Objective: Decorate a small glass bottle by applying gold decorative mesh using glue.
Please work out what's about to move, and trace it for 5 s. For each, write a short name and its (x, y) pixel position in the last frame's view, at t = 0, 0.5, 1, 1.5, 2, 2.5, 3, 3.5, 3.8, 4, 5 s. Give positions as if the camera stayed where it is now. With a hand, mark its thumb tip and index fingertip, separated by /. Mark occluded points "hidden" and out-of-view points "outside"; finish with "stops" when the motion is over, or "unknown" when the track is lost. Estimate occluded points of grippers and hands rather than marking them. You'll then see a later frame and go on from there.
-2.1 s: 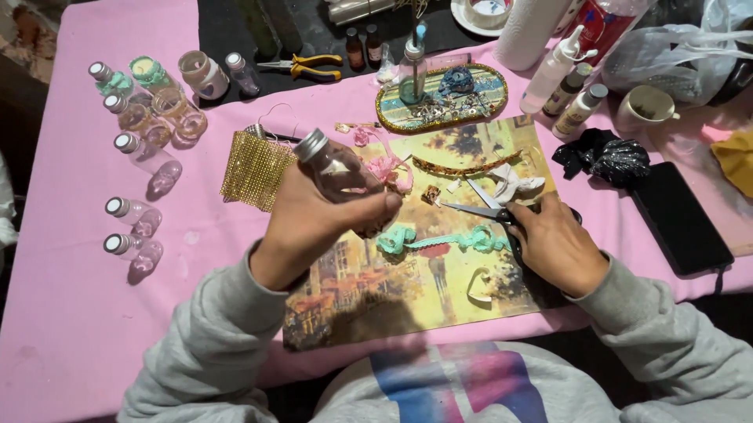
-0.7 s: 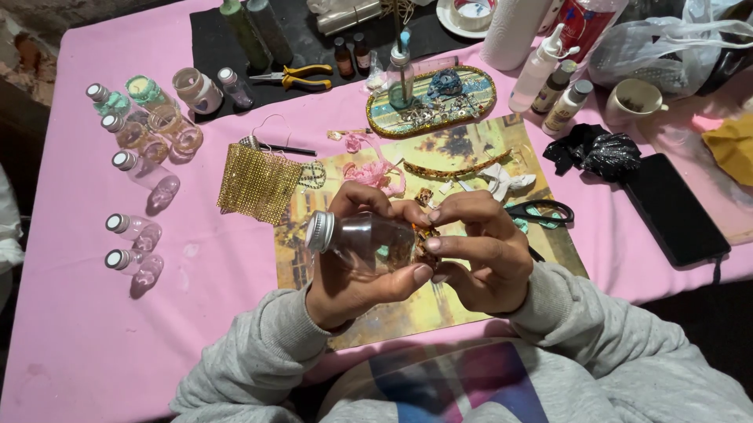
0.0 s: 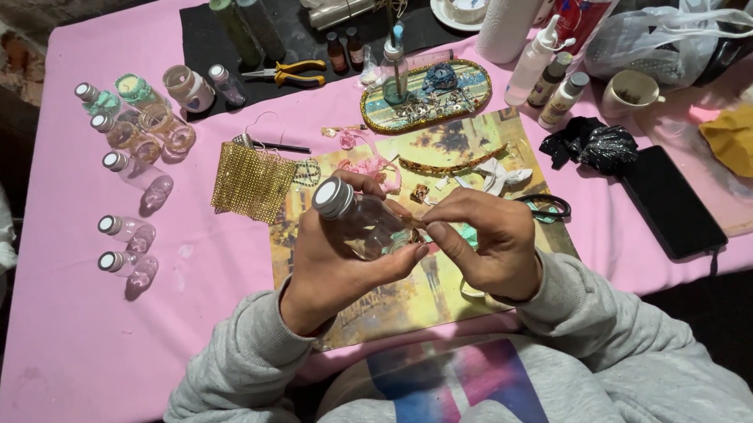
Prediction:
clear glass bottle with silver screw cap: (362, 220) (358, 175) (372, 163) (368, 163) (367, 165) (370, 172) (376, 176) (378, 179) (378, 179) (375, 177) (370, 174)
black-handled scissors: (526, 207) (526, 207) (493, 206) (489, 207) (469, 211) (461, 205) (461, 171) (460, 164) (452, 167) (463, 164) (440, 246)
short piece of gold glitter trim: (414, 226) (381, 228) (383, 216) (380, 214) (381, 214) (385, 223) (389, 228) (391, 229) (390, 228) stops
mint green lace ribbon: (466, 236) (466, 236) (466, 236) (466, 236) (425, 243) (412, 262) stops
left hand: (418, 253)/(384, 194) (402, 204)/(379, 184) (411, 185)/(385, 140) (409, 180)/(396, 148) (405, 180)/(379, 158) (410, 186)/(387, 147) (414, 193)/(398, 162) (412, 195)/(393, 167) (414, 195)/(405, 161) (412, 194)/(395, 165) (406, 188)/(382, 163)
right hand: (433, 229)/(430, 220) (446, 213)/(436, 197) (503, 222)/(502, 191) (523, 226)/(512, 203) (494, 245)/(478, 208) (440, 230)/(446, 192) (431, 205)/(441, 179) (429, 202)/(438, 176) (426, 208)/(431, 182) (434, 200)/(447, 174) (424, 288)/(429, 252)

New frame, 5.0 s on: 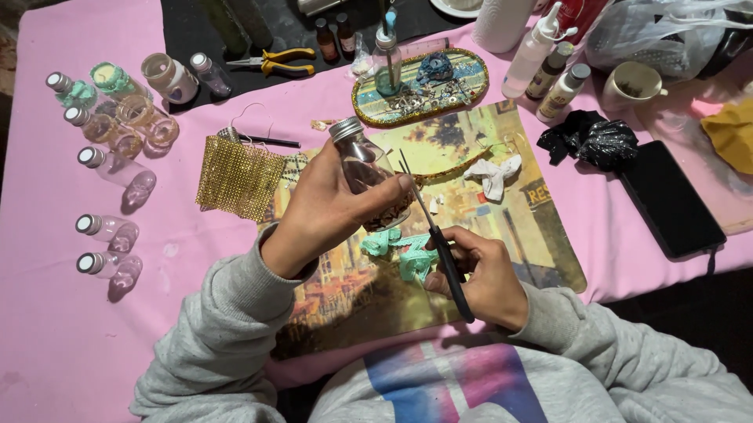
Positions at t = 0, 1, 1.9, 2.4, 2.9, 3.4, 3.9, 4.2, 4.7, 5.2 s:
clear glass bottle with silver screw cap: (367, 168) (373, 179) (375, 182) (377, 183) (381, 190) (377, 189) (380, 191) (380, 192) (373, 189) (369, 204)
black-handled scissors: (438, 239) (435, 237) (436, 236) (436, 235) (436, 242) (440, 242) (440, 242) (438, 243) (451, 234) (476, 203)
short piece of gold glitter trim: (386, 217) (388, 228) (387, 235) (388, 236) (393, 242) (388, 239) (390, 242) (390, 243) (384, 241) (396, 242)
left hand: (403, 181)/(379, 158) (406, 197)/(391, 162) (409, 200)/(389, 170) (409, 201)/(391, 166) (411, 207)/(391, 179) (407, 206)/(396, 170) (410, 209)/(395, 172) (411, 210)/(392, 175) (404, 207)/(387, 170) (385, 245)/(387, 178)
right hand: (423, 282)/(427, 247) (427, 283)/(425, 255) (427, 283)/(423, 252) (427, 281)/(422, 251) (426, 279)/(431, 265) (430, 285)/(431, 267) (430, 286)/(430, 267) (427, 285)/(432, 269) (438, 270)/(440, 264) (480, 232)/(500, 194)

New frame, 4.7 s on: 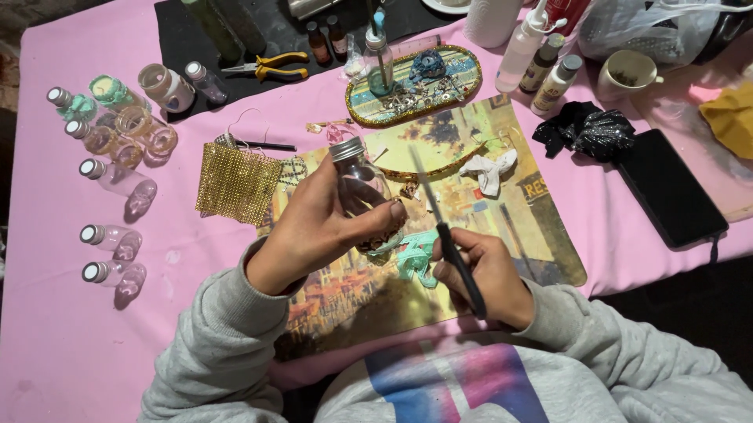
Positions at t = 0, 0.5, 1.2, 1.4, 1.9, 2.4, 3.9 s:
clear glass bottle with silver screw cap: (364, 192) (359, 207) (357, 186) (346, 186) (343, 183) (347, 184) (354, 186)
black-handled scissors: (445, 234) (470, 201) (481, 214) stops
short piece of gold glitter trim: (376, 243) (387, 244) (365, 222) (361, 219) (367, 211) (384, 217) (394, 212)
left hand: (394, 208)/(378, 171) (376, 247)/(377, 180) (351, 215)/(364, 146) (339, 214)/(354, 139) (350, 212)/(347, 131) (370, 226)/(328, 127) (381, 237)/(346, 143)
right hand: (434, 270)/(436, 263) (476, 230)/(495, 191) (411, 233)/(398, 195) (395, 227)/(391, 201) (387, 228)/(387, 205) (412, 219)/(393, 208) (405, 214)/(400, 198)

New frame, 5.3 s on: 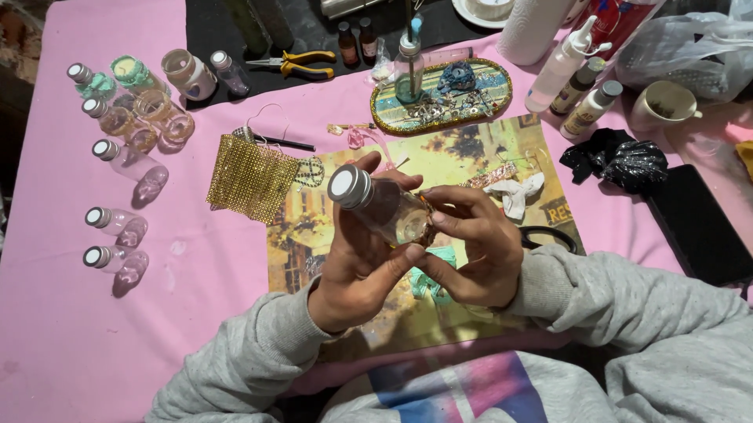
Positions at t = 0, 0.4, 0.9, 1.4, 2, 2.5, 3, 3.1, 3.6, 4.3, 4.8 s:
left hand: (415, 251)/(369, 160) (413, 245)/(389, 160) (399, 236)/(407, 222) (399, 226)/(406, 202) (398, 241)/(393, 218) (394, 236)/(388, 202) (395, 240)/(398, 218) (397, 239)/(396, 217) (396, 245)/(394, 221) (403, 239)/(415, 237) (405, 241)/(410, 240)

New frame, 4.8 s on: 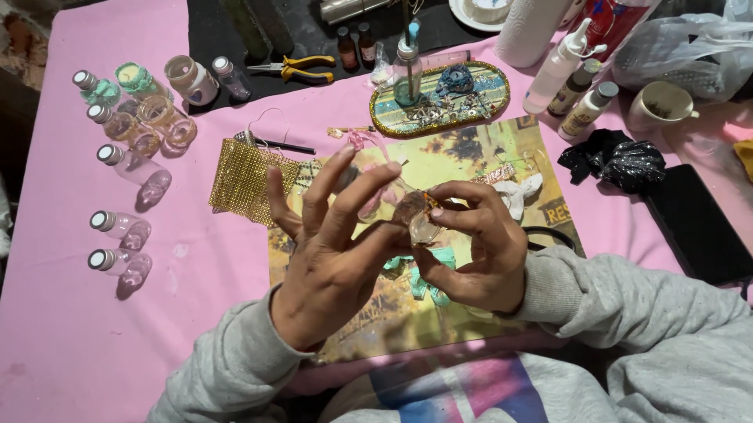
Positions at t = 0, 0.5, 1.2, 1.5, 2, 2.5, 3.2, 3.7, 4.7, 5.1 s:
clear glass bottle with silver screw cap: (386, 203) (385, 213) (381, 197) (370, 218) (382, 230) (388, 235) (388, 241) (374, 230) (374, 231) (377, 238)
short piece of gold glitter trim: (427, 209) (416, 217) (419, 223) (415, 227) (411, 228) (413, 232) (413, 233) (408, 225) stops
left hand: (406, 240)/(410, 239) (384, 246)/(406, 233) (338, 343)/(323, 281) (386, 302)/(357, 150) (413, 261)/(400, 196) (417, 259)/(409, 205) (414, 258)/(406, 208) (410, 260)/(403, 191) (399, 244)/(400, 203) (406, 244)/(403, 206)
right hand: (420, 261)/(437, 213) (420, 266)/(425, 221) (424, 246)/(437, 201) (428, 261)/(425, 219) (430, 259)/(423, 200) (426, 253)/(420, 218) (429, 249)/(420, 221) (422, 254)/(417, 229) (434, 230)/(427, 219) (424, 225)/(425, 195)

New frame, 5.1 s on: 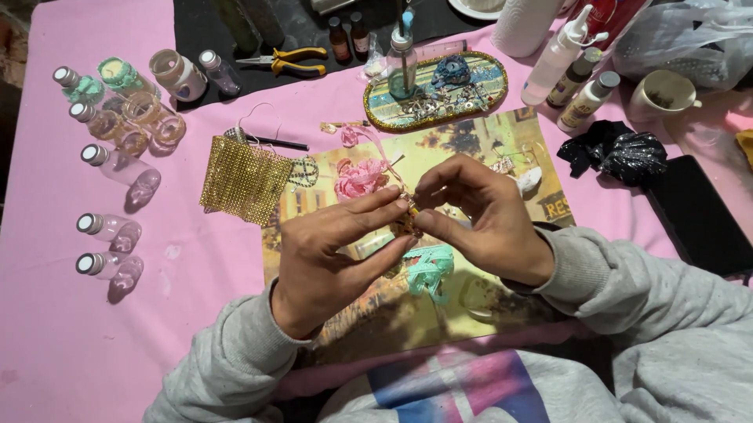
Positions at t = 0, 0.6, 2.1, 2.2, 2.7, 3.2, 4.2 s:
clear glass bottle with silver screw cap: (376, 235) (368, 230) (388, 242) stops
left hand: (406, 241)/(402, 203) (397, 234)/(390, 198) (429, 270)/(401, 206) (428, 266)/(407, 211) (423, 255)/(395, 205) (418, 251)/(408, 207) (427, 261)/(403, 204)
right hand: (423, 221)/(424, 191) (444, 187)/(434, 176) (429, 241)/(415, 182) stops

